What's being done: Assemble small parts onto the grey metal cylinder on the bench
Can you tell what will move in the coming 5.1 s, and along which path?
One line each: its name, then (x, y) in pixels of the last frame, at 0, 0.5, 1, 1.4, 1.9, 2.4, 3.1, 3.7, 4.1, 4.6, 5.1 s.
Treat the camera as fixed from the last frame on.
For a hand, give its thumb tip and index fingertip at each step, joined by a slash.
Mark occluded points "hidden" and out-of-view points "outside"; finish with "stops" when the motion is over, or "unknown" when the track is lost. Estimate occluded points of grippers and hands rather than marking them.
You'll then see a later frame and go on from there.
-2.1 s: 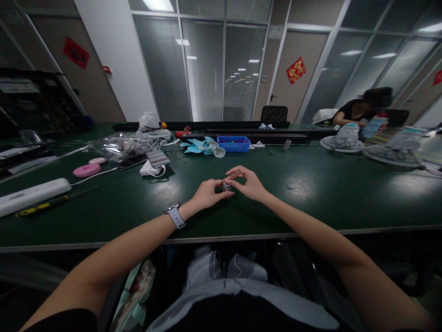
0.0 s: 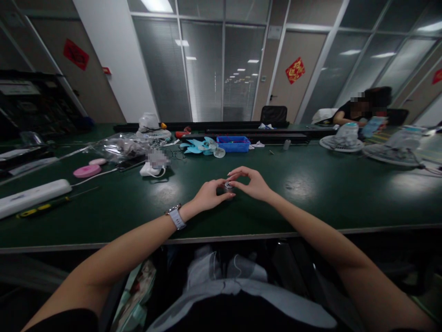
left hand: (234, 196)/(233, 184) (235, 196)/(233, 185) (233, 193)/(230, 184) (228, 189)/(224, 181) (231, 192)/(229, 183) (234, 196)/(234, 185) (235, 196)/(234, 186) (234, 195)/(232, 186) (230, 191)/(226, 182) (231, 192)/(227, 183) (235, 196)/(232, 185)
right hand: (232, 184)/(229, 175) (231, 181)/(231, 172) (233, 180)/(234, 172) (238, 193)/(234, 185) (236, 179)/(235, 171) (231, 184)/(230, 178) (233, 175)/(234, 171) (233, 179)/(235, 172) (240, 193)/(235, 185) (237, 180)/(236, 172) (230, 184)/(229, 178)

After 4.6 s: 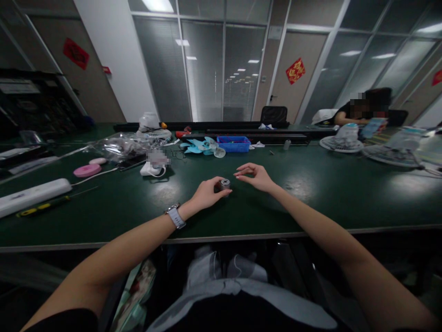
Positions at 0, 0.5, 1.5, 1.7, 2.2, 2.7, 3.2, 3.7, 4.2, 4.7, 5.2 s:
right hand: (237, 180)/(237, 171) (231, 184)/(230, 178) (236, 178)/(237, 171) (240, 188)/(237, 182) (243, 191)/(238, 181) (233, 179)/(234, 171) (228, 181)/(228, 176) (230, 179)/(230, 170) (228, 181)/(229, 173) (239, 192)/(235, 184) (234, 182)/(233, 173)

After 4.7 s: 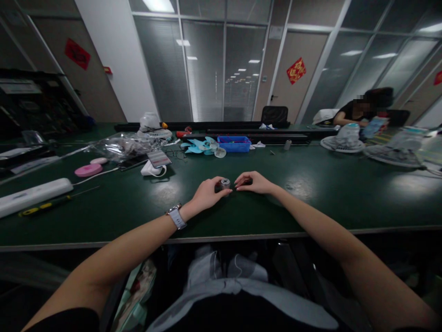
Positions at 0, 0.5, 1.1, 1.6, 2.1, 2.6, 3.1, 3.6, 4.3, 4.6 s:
right hand: (239, 192)/(236, 184) (235, 182)/(233, 173) (229, 183)/(228, 176) (230, 184)/(230, 172) (238, 180)/(238, 171) (241, 191)/(237, 181) (231, 180)/(230, 172) (229, 182)/(228, 175) (229, 184)/(228, 176) (233, 178)/(235, 171)

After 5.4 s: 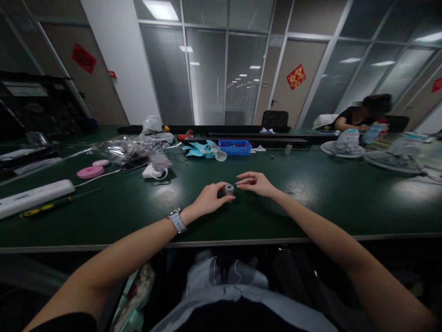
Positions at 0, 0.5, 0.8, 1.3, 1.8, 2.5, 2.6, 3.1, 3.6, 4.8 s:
right hand: (239, 189)/(236, 178) (229, 187)/(227, 178) (229, 184)/(231, 175) (229, 188)/(228, 180) (230, 185)/(229, 178) (229, 187)/(230, 182) (229, 186)/(231, 180) (243, 195)/(237, 186) (237, 187)/(234, 177) (229, 187)/(229, 178)

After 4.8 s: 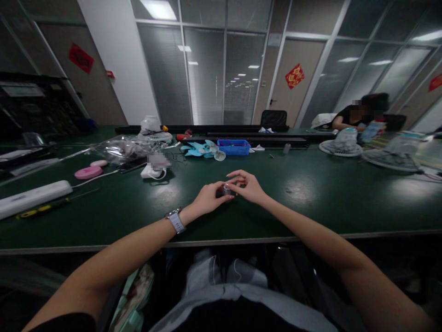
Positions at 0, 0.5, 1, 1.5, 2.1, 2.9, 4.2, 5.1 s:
right hand: (228, 186)/(228, 177) (235, 177)/(238, 172) (240, 195)/(234, 183) (234, 182)/(233, 174) (229, 186)/(227, 179) (229, 188)/(227, 178) (231, 181)/(231, 174) (229, 181)/(230, 173)

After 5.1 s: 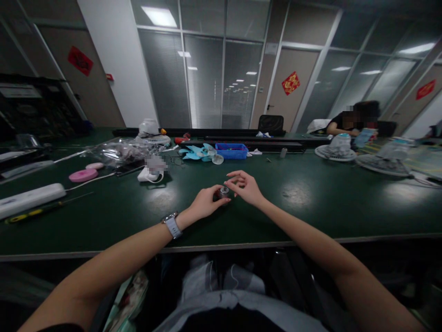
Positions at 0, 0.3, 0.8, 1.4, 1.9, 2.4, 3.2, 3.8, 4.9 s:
right hand: (226, 185)/(227, 177) (224, 191)/(224, 183) (240, 195)/(237, 188) (235, 188)/(234, 179) (225, 189)/(224, 181) (228, 186)/(223, 183) (225, 189)/(221, 189) (227, 187)/(222, 188) (238, 192)/(235, 190)

